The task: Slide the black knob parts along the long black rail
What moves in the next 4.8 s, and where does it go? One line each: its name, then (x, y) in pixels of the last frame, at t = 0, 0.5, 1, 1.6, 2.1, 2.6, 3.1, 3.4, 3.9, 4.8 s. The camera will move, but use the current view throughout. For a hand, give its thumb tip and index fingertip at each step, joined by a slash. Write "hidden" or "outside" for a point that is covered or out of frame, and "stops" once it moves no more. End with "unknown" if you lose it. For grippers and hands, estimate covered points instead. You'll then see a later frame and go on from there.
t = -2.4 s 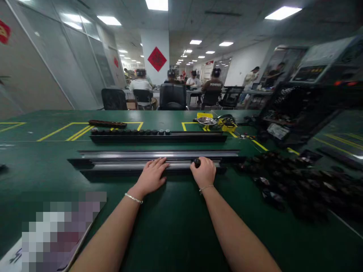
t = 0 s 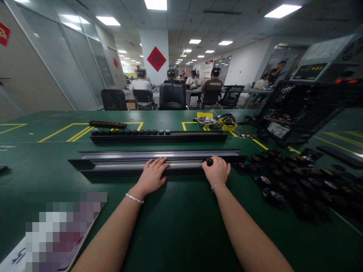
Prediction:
black knob part: (209, 162) (213, 161) (215, 161) (217, 161) (219, 161) (221, 161) (224, 160) (227, 160) (228, 157) hidden
right hand: (207, 162)/(209, 160) (211, 162)/(213, 159) (212, 162)/(215, 158) (213, 162)/(215, 158) (216, 162)/(218, 158) (217, 162)/(219, 159) (220, 161)/(223, 157) (222, 160)/(225, 157) (224, 158)/(229, 156) (204, 133)/(203, 131)

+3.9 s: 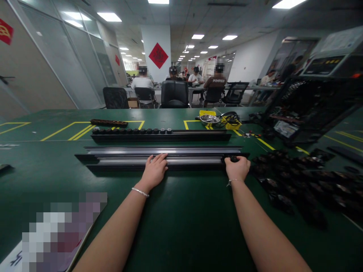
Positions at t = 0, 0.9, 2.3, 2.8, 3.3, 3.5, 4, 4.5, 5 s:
black knob part: (234, 159) hidden hidden hidden (242, 163) stops
long black rail with knobs: (161, 136) (163, 132) (157, 139) (139, 169) (150, 174) (151, 176) (153, 177) (155, 179) (157, 181)
black knob part with silver top: (169, 131) (169, 131) (161, 132) (144, 163) (155, 167) (157, 169) (158, 170) (163, 171) (170, 172)
black knob part with silver top: (163, 131) (163, 131) (151, 131) (131, 162) (144, 168) (145, 168) hidden hidden hidden
left hand: (165, 167)/(168, 166) (168, 157)/(169, 156) (149, 135)/(154, 134) (131, 168)/(133, 165) (145, 173)/(150, 178) (148, 174)/(148, 182) (151, 176)/(150, 170) (166, 182)/(162, 166) (175, 185)/(170, 169)
right hand: (228, 159)/(234, 157) (208, 132)/(206, 130) (192, 143)/(194, 143) (180, 176)/(183, 175) (190, 180)/(192, 179) (191, 180)/(193, 180) (192, 181)/(193, 178) (192, 182)/(193, 179) (193, 183)/(196, 182)

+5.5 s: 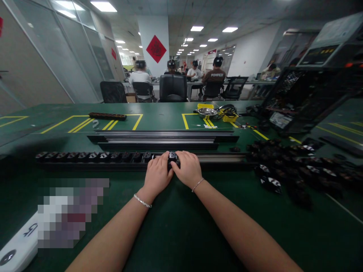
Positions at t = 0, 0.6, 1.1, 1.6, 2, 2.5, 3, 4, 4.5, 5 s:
black knob part with silver top: (172, 156) (173, 156) (177, 156) (182, 156) (187, 156) (195, 156) (201, 157) (204, 157) (208, 156) (211, 157)
left hand: (173, 169)/(170, 153) (172, 167)/(171, 156) (172, 168)/(170, 164) (176, 167)/(175, 163) (176, 168)/(175, 165) (176, 168)/(175, 165) (177, 168)/(175, 165) (178, 168)/(178, 160) (179, 168)/(178, 164) (179, 168)/(177, 164)
right hand: (173, 162)/(175, 154) (171, 158)/(174, 155) (176, 158)/(177, 156) (179, 157)/(182, 154) (185, 156)/(187, 154) (192, 156)/(195, 156) (197, 156)/(200, 155) (201, 157)/(204, 157) (204, 157)/(207, 158) (208, 157)/(211, 158)

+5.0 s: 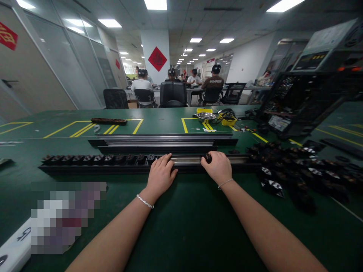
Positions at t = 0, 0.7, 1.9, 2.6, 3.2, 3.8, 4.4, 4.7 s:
black knob part with silver top: (208, 158) (215, 158) (219, 157) (223, 157) (227, 156) (232, 156) (235, 157) (240, 157)
left hand: (176, 170)/(175, 166) (176, 168)/(175, 157) (176, 169)/(174, 166) stops
right hand: (205, 158)/(208, 159) (210, 157)/(213, 158) (214, 157)/(217, 158) (219, 156)/(222, 157) (222, 156)/(224, 157) (227, 156)/(230, 157) (230, 156)/(232, 156) (235, 156)/(237, 157)

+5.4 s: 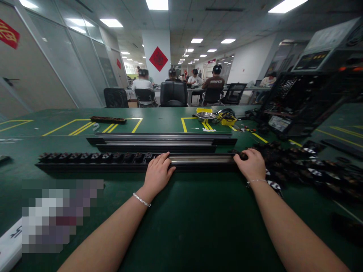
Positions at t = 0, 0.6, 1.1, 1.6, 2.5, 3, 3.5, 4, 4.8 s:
black knob part with silver top: (244, 156) (249, 156) (252, 155) (257, 156) (260, 155) (268, 158) (260, 156) hidden hidden
left hand: (174, 167)/(172, 165) (173, 167)/(172, 165) (173, 167)/(171, 164) (174, 167)/(172, 164) (174, 167)/(172, 165) (175, 167)/(172, 165) (174, 167)/(172, 164) (167, 162)/(166, 158) (161, 161)/(159, 156)
right hand: (238, 155)/(240, 155) (243, 155)/(244, 155) (244, 155)/(247, 155) (249, 155)/(252, 155) (252, 156)/(257, 157) (258, 158)/(262, 155) (255, 157)/(258, 155) (254, 149)/(251, 147) (206, 157)/(202, 152)

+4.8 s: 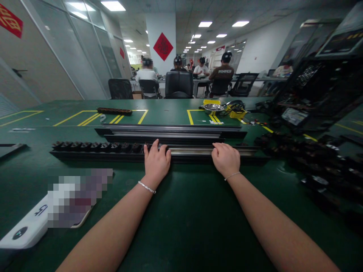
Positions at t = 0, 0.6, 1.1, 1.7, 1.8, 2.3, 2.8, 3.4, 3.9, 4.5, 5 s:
black knob part with silver top: hidden (163, 147) (166, 148) (166, 148) (167, 147) (169, 148) (171, 148) (174, 148) (176, 148) (179, 148) (181, 148)
left hand: (170, 151)/(168, 146) (166, 151)/(160, 140) (168, 153)/(165, 143) (168, 152)/(164, 144) (168, 152)/(165, 144) (168, 152)/(167, 144) (168, 152)/(169, 144) (171, 153)/(172, 144) (174, 154)/(173, 147) (176, 155)/(175, 146) (177, 155)/(177, 147)

